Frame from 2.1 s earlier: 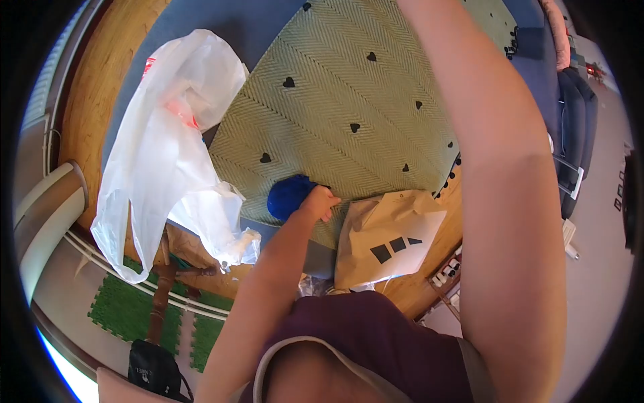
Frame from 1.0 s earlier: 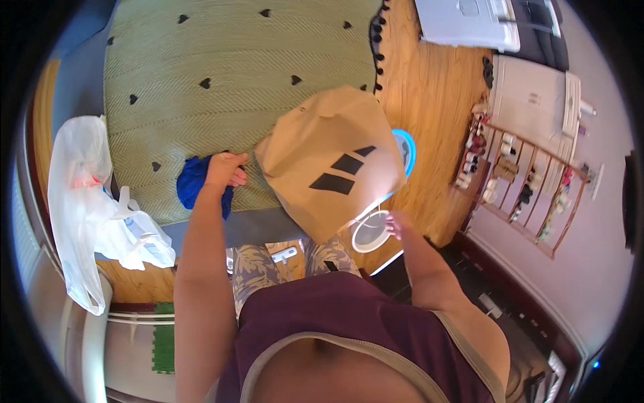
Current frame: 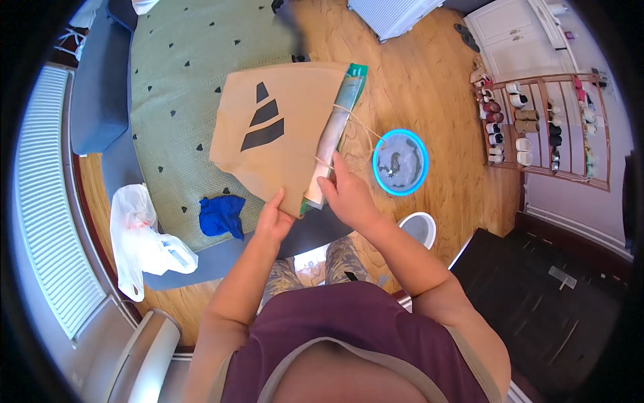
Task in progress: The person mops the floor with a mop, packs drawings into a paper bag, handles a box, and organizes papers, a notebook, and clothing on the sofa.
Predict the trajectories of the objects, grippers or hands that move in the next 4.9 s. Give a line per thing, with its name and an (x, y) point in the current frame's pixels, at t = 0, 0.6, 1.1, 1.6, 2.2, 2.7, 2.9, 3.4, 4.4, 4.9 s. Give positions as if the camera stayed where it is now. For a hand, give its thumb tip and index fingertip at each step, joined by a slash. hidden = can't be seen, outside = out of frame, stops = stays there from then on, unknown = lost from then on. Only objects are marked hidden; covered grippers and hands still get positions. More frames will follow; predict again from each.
brown paper bag with black logo: (282, 129) (452, 144) (494, 232) (510, 247) (555, 163) (543, 39) (545, 31) (545, 24) hidden (582, 48)
left hand: (279, 187)/(286, 182) (394, 203)/(402, 202) (383, 222)/(375, 225) (369, 211)/(364, 212) (457, 119)/(447, 104) (494, 9)/(483, 0) outside outside outside outside
right hand: (327, 180)/(334, 157) (390, 238)/(392, 220) (503, 255)/(498, 251) (517, 273)/(515, 269) (559, 209)/(556, 202) (578, 99)/(574, 94) (580, 84)/(575, 80) (559, 62)/(552, 58) unknown

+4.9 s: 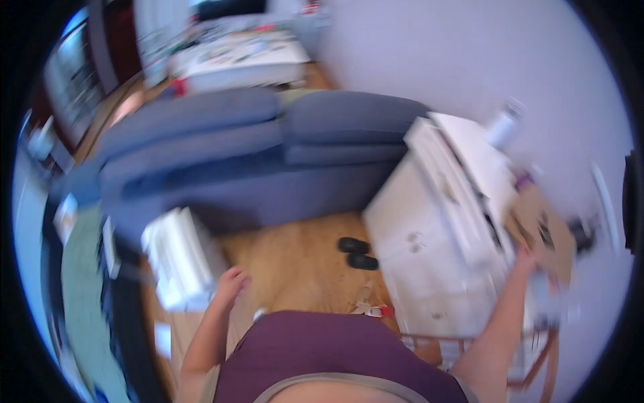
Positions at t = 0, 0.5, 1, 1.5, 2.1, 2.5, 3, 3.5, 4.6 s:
brown paper bag with black logo: (541, 232) (524, 223) hidden hidden hidden hidden hidden hidden hidden
blue cloth: (99, 394) (99, 394) (99, 394) (99, 394) (99, 394) (99, 394) (99, 394) (97, 393) (46, 313)
left hand: (246, 272)/(248, 274) (237, 314)/(239, 312) (171, 374)/(174, 372) (165, 401)/(168, 400) (126, 390)/(129, 389) (112, 392)/(115, 391) (98, 387)/(97, 389) (103, 388)/(102, 389) unknown
right hand: (528, 244)/(533, 243) (470, 219)/(467, 221) (199, 313)/(197, 308) (151, 345)/(150, 340) (102, 319)/(102, 316) (104, 328)/(106, 324) (95, 351)/(96, 347) (93, 353)/(96, 350) (55, 293)/(57, 293)

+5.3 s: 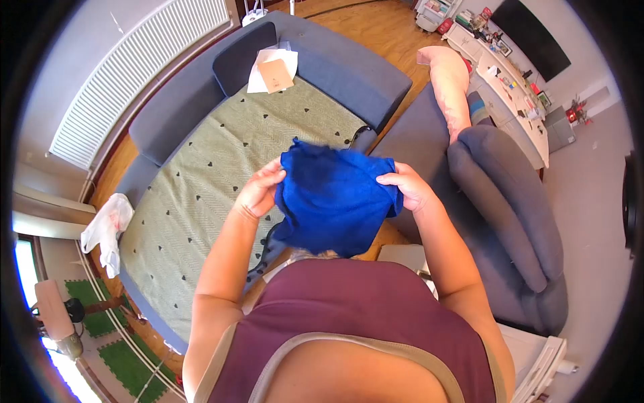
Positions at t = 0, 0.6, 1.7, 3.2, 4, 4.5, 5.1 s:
blue cloth: (334, 197) (278, 118) (243, 76) (263, 105) (267, 131) stops
tan notebook: (275, 76) (275, 76) (275, 76) (277, 88) (254, 119) stops
stack of white paper sheets: (268, 60) (268, 60) (268, 60) (268, 60) (268, 60) (268, 60) (256, 79)
small white paper slip: hidden hidden hidden (300, 83) (285, 90) (281, 82) (265, 90)
left hand: (280, 168)/(293, 154) (209, 145)/(206, 137) (248, 88)/(239, 84) (259, 112)/(259, 112) (254, 133)/(258, 136) stops
right hand: (382, 173)/(371, 165) (328, 87)/(328, 88) (242, 76)/(247, 86) (281, 93)/(284, 96) (295, 84)/(296, 84) (284, 74)/(286, 72) (269, 77)/(274, 69)

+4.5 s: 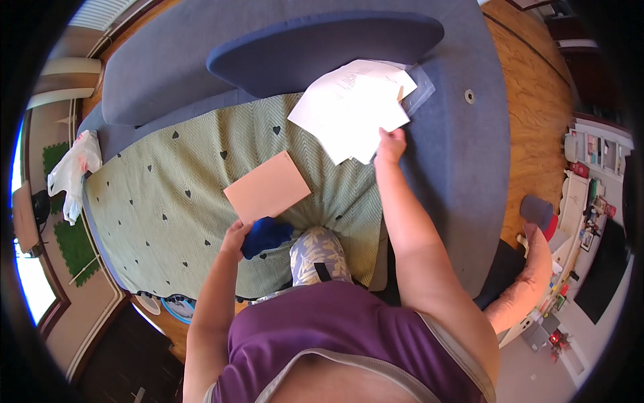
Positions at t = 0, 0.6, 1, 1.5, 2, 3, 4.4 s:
blue cloth: (267, 235) (269, 236) (269, 236) (268, 236) (267, 237) (204, 210) (237, 239)
tan notebook: (267, 188) (268, 189) (258, 196) (228, 194) (230, 196) (247, 222) (486, 73)
stack of white paper sheets: (348, 101) (324, 106) (293, 131) (268, 164) (272, 160) (339, 107) (342, 146)
small white paper slip: (362, 134) (323, 137) (310, 175) (302, 204) (306, 210) (359, 178) (351, 207)
left hand: (251, 222)/(256, 220) (253, 223)/(256, 220) (253, 223)/(256, 220) (254, 223)/(256, 224) (254, 224)/(256, 224) (203, 245)/(205, 238) (220, 224)/(222, 215)
right hand: (379, 127)/(384, 125) (350, 113)/(372, 100) (314, 143)/(330, 121) (297, 176)/(298, 162) (300, 181)/(300, 174) (365, 137)/(364, 130) (477, 106)/(474, 105)

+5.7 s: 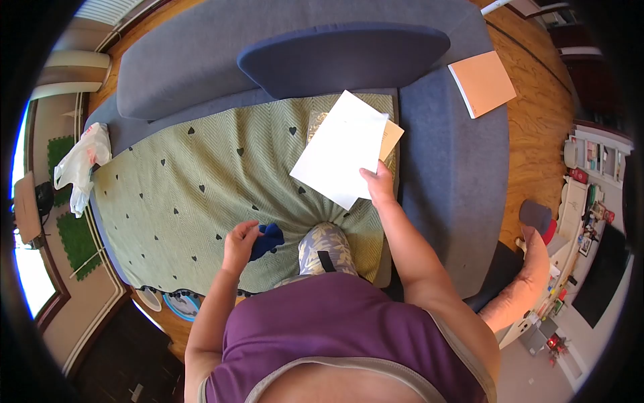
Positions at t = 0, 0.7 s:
stack of white paper sheets: (340, 148) (310, 158)
small white paper slip: (347, 186) (245, 202)
left hand: (256, 229)/(257, 223) (270, 220)/(271, 203)
right hand: (358, 170)/(363, 160) (281, 216)/(290, 165)

